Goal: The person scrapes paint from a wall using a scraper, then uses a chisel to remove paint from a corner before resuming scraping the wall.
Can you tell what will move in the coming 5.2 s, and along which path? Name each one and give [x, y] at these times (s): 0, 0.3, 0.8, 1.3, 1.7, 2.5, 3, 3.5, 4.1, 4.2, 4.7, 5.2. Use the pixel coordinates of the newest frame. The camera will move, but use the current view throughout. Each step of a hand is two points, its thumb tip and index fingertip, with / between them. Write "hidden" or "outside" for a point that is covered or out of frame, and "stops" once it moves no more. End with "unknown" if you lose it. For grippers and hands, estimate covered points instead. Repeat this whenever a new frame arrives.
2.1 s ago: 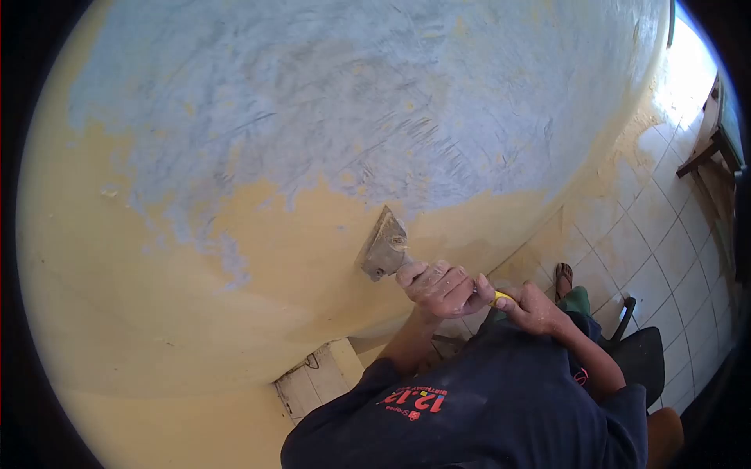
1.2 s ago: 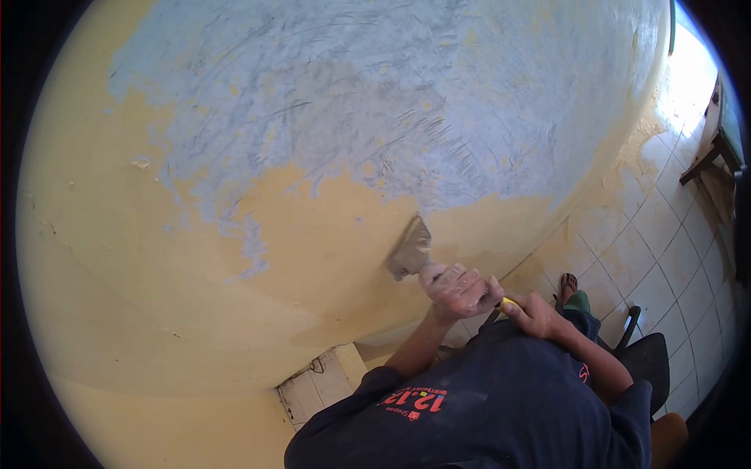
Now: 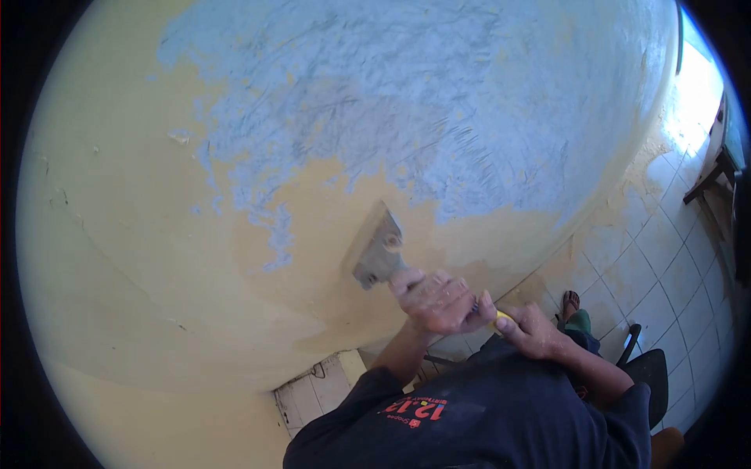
metal paint scraper with yellow handle: [379, 252] [428, 253] [373, 240] [429, 251] [439, 250] [426, 259] [392, 248] [413, 256] [394, 243] [407, 257] [399, 251] [395, 254]
left hand: [480, 287]/[459, 310] [507, 292]/[486, 310] [491, 292]/[471, 309] [512, 288]/[491, 307] [519, 283]/[498, 302] [509, 289]/[491, 307] [484, 280]/[464, 302] [497, 290]/[478, 309] [494, 297]/[468, 319] [499, 309]/[474, 328] [485, 298]/[466, 317] [484, 310]/[462, 326]
right hand: [495, 320]/[501, 328] [514, 330]/[519, 343] [488, 318]/[493, 331] [520, 326]/[520, 337] [525, 323]/[529, 338] [519, 326]/[523, 332] [497, 317]/[505, 329] [508, 328]/[515, 339] [508, 333]/[513, 351] [510, 347]/[512, 357] [499, 339]/[506, 347] [496, 343]/[501, 345]

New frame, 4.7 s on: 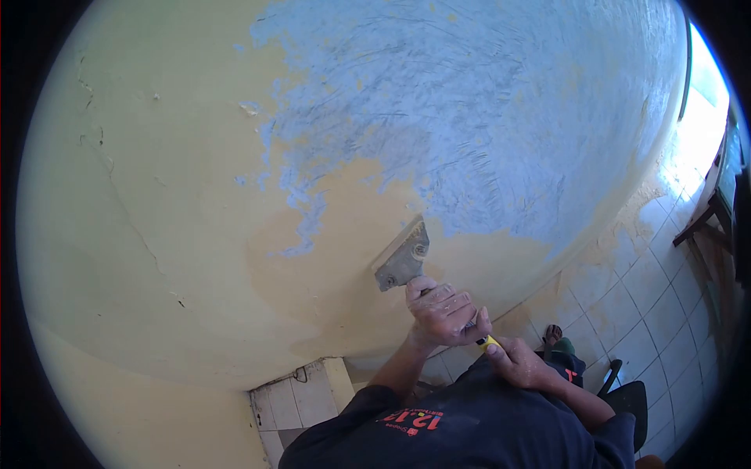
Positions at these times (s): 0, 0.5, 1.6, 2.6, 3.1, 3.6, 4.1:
metal paint scraper with yellow handle: [404, 259] [401, 260] [403, 259] [393, 266] [321, 233] [389, 273] [391, 271]
left hand: [480, 306]/[461, 322] [479, 315]/[457, 329] [482, 310]/[463, 325] [457, 320]/[440, 333] [425, 317]/[406, 328] [452, 329]/[436, 339] [450, 328]/[433, 340]
right hand: [487, 349]/[493, 359] [486, 352]/[489, 356] [491, 349]/[497, 366] [465, 359]/[472, 372] [438, 339]/[449, 359] [460, 364]/[466, 383] [460, 360]/[465, 381]

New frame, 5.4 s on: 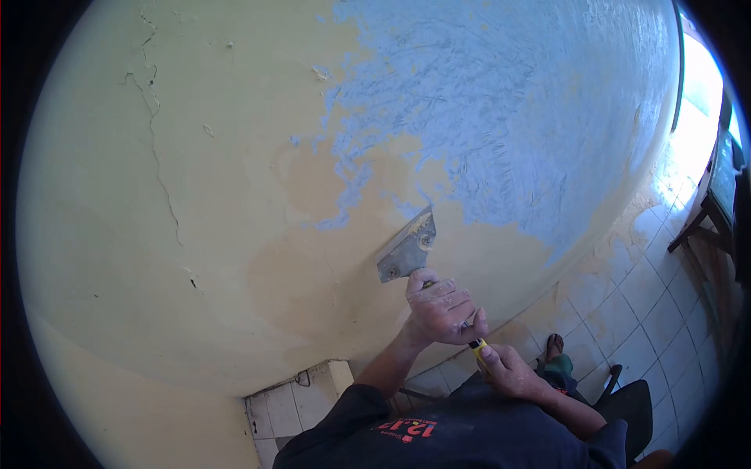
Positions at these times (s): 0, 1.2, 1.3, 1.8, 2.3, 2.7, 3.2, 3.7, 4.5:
metal paint scraper with yellow handle: [408, 250] [393, 239] [365, 221] [403, 255] [356, 227] [383, 240] [407, 249] [333, 206] [346, 207]
left hand: [477, 307]/[460, 320] [471, 293]/[451, 307] [457, 278]/[438, 294] [473, 307]/[457, 319] [470, 299]/[453, 309] [459, 295]/[444, 305] [482, 305]/[461, 317] [446, 274]/[428, 288] [453, 283]/[432, 296]
right hand: [483, 348]/[488, 371] [474, 341]/[482, 363] [466, 326]/[474, 347] [479, 351]/[485, 372] [465, 327]/[470, 344] [466, 342]/[473, 359] [484, 348]/[486, 361] [457, 314]/[465, 329] [458, 319]/[460, 333]

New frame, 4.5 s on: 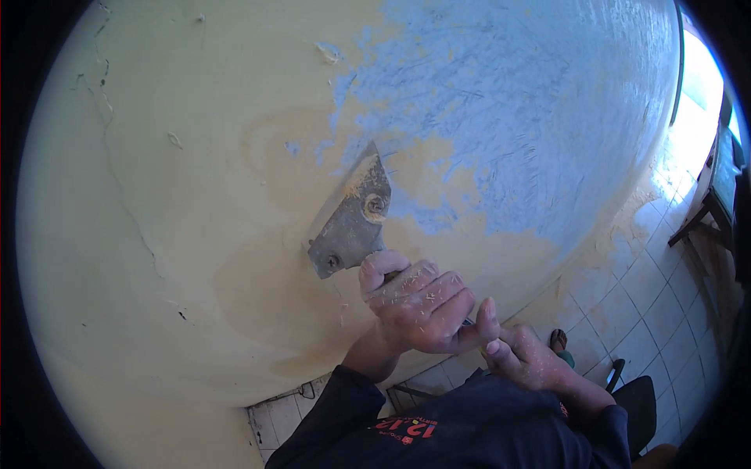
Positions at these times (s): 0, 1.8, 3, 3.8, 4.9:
metal paint scraper with yellow handle: [353, 222] [376, 227] [392, 255] [356, 234] [412, 259]
left hand: [486, 313]/[461, 327] [482, 299]/[460, 319] [495, 303]/[474, 317] [483, 323]/[463, 335] [497, 319]/[480, 332]
right hand: [485, 345]/[482, 354] [490, 347]/[494, 375] [502, 366]/[506, 390] [489, 360]/[493, 385] [497, 360]/[500, 382]

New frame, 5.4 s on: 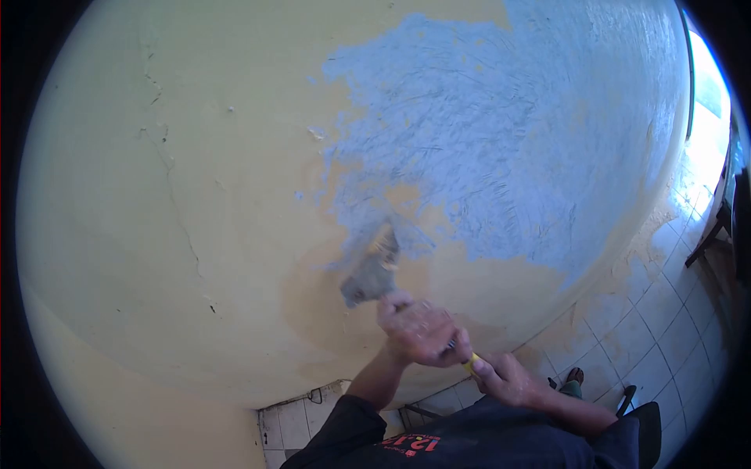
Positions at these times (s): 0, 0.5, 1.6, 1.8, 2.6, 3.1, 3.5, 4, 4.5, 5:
metal paint scraper with yellow handle: [372, 271] [416, 282] [403, 269] [362, 238] [418, 262] [426, 272] [397, 258] [429, 276] [421, 263] [422, 276]
right hand: [472, 361]/[478, 380] [492, 365]/[496, 376] [489, 360]/[497, 377] [477, 339]/[486, 357] [495, 357]/[502, 380] [504, 364]/[511, 389] [482, 354]/[493, 378] [504, 369]/[510, 389] [494, 361]/[504, 384] [503, 369]/[514, 392]

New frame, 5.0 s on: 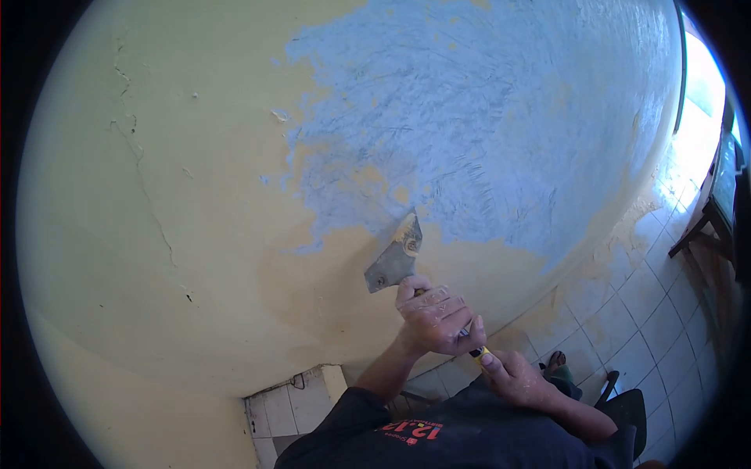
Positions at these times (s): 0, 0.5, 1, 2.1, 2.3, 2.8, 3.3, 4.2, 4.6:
metal paint scraper with yellow handle: [395, 259] [340, 208] [386, 246] [329, 199] [407, 241] [397, 223] [412, 260] [400, 254] [394, 251]
left hand: [472, 311]/[457, 323] [445, 273]/[427, 288] [459, 299]/[445, 313] [445, 260]/[427, 277] [491, 294]/[474, 309] [481, 272]/[465, 287] [491, 303]/[474, 319] [471, 303]/[457, 315] [471, 304]/[456, 318]
right hand: [481, 355]/[492, 378] [461, 321]/[473, 347] [474, 347]/[484, 364] [468, 311]/[480, 329] [495, 348]/[500, 363] [489, 327]/[497, 343] [504, 349]/[511, 357] [486, 346]/[495, 367] [484, 350]/[492, 372]

